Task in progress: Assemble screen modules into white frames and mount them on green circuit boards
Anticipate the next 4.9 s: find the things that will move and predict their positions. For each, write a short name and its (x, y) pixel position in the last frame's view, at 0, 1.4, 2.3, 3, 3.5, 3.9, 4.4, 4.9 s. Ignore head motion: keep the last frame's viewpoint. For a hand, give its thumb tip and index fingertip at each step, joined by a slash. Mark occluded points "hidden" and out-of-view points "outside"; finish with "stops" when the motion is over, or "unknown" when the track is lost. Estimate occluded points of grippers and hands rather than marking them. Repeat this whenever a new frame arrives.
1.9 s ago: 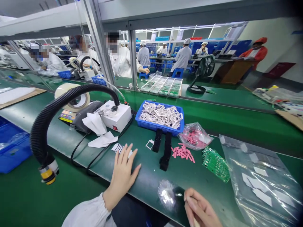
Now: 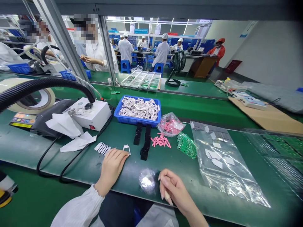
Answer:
dark glass LCD screen: (158, 174) (152, 219) outside (125, 197) (134, 219) outside outside outside
left hand: (127, 155)/(129, 154) outside/(158, 207) outside/(158, 218) (123, 195)/(127, 187) (141, 216)/(143, 206) outside outside/(154, 224) outside
right hand: (160, 174)/(159, 179) (156, 208)/(156, 212) (156, 214)/(152, 224) (150, 178)/(151, 180) (136, 222)/(133, 208) outside (153, 223)/outside outside

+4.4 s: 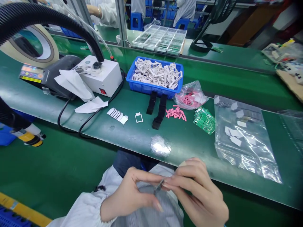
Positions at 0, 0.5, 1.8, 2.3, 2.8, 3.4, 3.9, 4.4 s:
dark glass LCD screen: (159, 185) (160, 192) (145, 157) (157, 151) (167, 145) (170, 145) (170, 150) (170, 153)
white plastic frame: (139, 118) (139, 118) (139, 118) (139, 118) (139, 118) (144, 120) (166, 159) (170, 174)
left hand: (166, 214)/(169, 178) (169, 221)/(171, 181) (153, 165)/(150, 151) (159, 162)/(158, 139) (148, 96)/(145, 94) (148, 122)/(144, 127) (175, 175)/(165, 152) (171, 184)/(168, 181)
right hand: (170, 178)/(168, 183) (170, 181)/(168, 188) (162, 141)/(161, 141) (156, 162)/(157, 148) (170, 147)/(168, 143) (174, 148)/(171, 143) (177, 155)/(168, 148) (177, 154)/(166, 149)

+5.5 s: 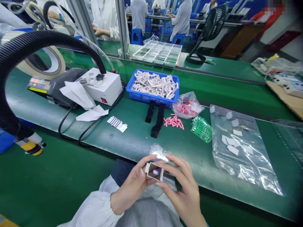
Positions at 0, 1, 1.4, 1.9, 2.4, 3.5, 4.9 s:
dark glass LCD screen: (154, 172) (109, 153) (121, 173) (132, 182) (131, 176) (116, 182) (35, 176)
white plastic frame: (154, 172) (111, 153) (123, 173) (133, 182) (132, 176) (117, 183) (36, 176)
white backlight plate: (124, 128) (123, 130) (132, 162) (141, 167) (142, 163) (130, 169) (49, 152)
left hand: (143, 167)/(157, 158) (103, 151)/(112, 144) (113, 167)/(130, 165) (125, 176)/(140, 177) (123, 166)/(136, 169) (107, 171)/(123, 173) (29, 178)/(40, 165)
right hand: (158, 178)/(159, 167) (121, 133)/(124, 127) (132, 170)/(131, 154) (136, 177)/(135, 159) (145, 171)/(144, 170) (137, 169)/(136, 173) (53, 148)/(49, 152)

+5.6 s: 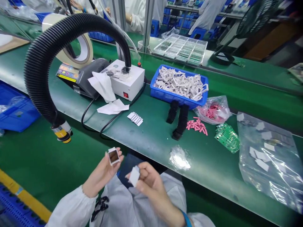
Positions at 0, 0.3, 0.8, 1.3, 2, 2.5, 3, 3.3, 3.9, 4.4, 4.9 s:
dark glass LCD screen: (114, 156) (158, 169) (192, 186) (184, 181) hidden hidden hidden hidden hidden hidden hidden
white plastic frame: (114, 156) (158, 169) (192, 186) (184, 180) (181, 175) (171, 173) (172, 174) (179, 180) (183, 185) (188, 188) (177, 180)
white backlight plate: (134, 176) (188, 178) (216, 186) (208, 196) (182, 175) (171, 173) (172, 174) (179, 180) (183, 184) (189, 189) (177, 180)
pink rubber connector strip: hidden hidden hidden hidden hidden hidden (215, 132) (188, 189) (191, 195) (200, 195) (185, 184)
left hand: (111, 150)/(116, 147) (150, 162)/(159, 157) (184, 181)/(193, 171) (180, 183)/(183, 168) (182, 180)/(184, 166) (166, 169)/(168, 161) (167, 169)/(171, 162) (173, 172)/(179, 166) (180, 180)/(185, 172) (187, 193)/(189, 178) (174, 197)/(177, 175)
right hand: (136, 181)/(135, 170) (198, 184)/(178, 173) (226, 189)/(204, 183) (207, 207)/(210, 192) (188, 192)/(181, 178) (203, 132)/(204, 128) (218, 137)/(213, 135) (204, 188)/(194, 186) (194, 202)/(189, 189) (190, 201)/(212, 198) (179, 191)/(185, 176)

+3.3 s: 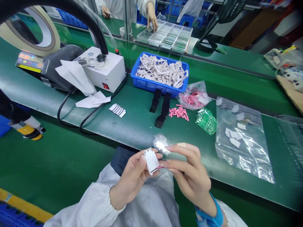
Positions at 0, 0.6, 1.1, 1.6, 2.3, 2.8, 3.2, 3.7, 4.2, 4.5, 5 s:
dark glass LCD screen: hidden hidden hidden hidden (69, 144) (64, 144) (64, 144) (83, 141) (150, 147) (158, 150) (159, 151)
white plastic frame: (151, 161) (154, 165) (156, 167) (150, 162) (69, 144) (64, 144) (64, 144) (83, 141) (150, 148) (158, 151) (159, 152)
white backlight plate: (151, 161) (154, 164) (157, 167) (150, 162) hidden hidden hidden hidden hidden hidden hidden
pink rubber connector strip: (158, 168) (160, 173) (166, 171) (157, 165) hidden hidden hidden hidden hidden hidden hidden
clear protective film: hidden hidden hidden hidden hidden hidden hidden (105, 138) (160, 148) (162, 149) (160, 151)
left hand: (145, 155)/(153, 149) (149, 161)/(157, 154) (151, 171)/(157, 158) (146, 177)/(148, 157) (71, 144)/(71, 136) (63, 145)/(62, 137) (61, 146)/(63, 138) (80, 140)/(83, 134) (142, 140)/(153, 138) (152, 143)/(163, 140) (153, 143)/(163, 141)
right hand: (173, 165)/(163, 165) (163, 179)/(161, 168) (161, 179)/(175, 172) (152, 172)/(158, 158) (98, 138)/(99, 139) (51, 86)/(55, 88) unknown

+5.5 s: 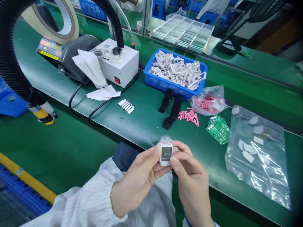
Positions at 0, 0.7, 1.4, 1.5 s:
dark glass LCD screen: (166, 154) (166, 155) (172, 168) (172, 169)
white plastic frame: (166, 154) (166, 155) (173, 164) (173, 165)
left hand: (161, 145)/(173, 144) (161, 146)/(173, 147) (171, 163)/(177, 160) (171, 164)/(177, 162)
right hand: (170, 159)/(168, 161) (169, 159)/(188, 144) (171, 167)/(169, 159) (171, 169)/(170, 158)

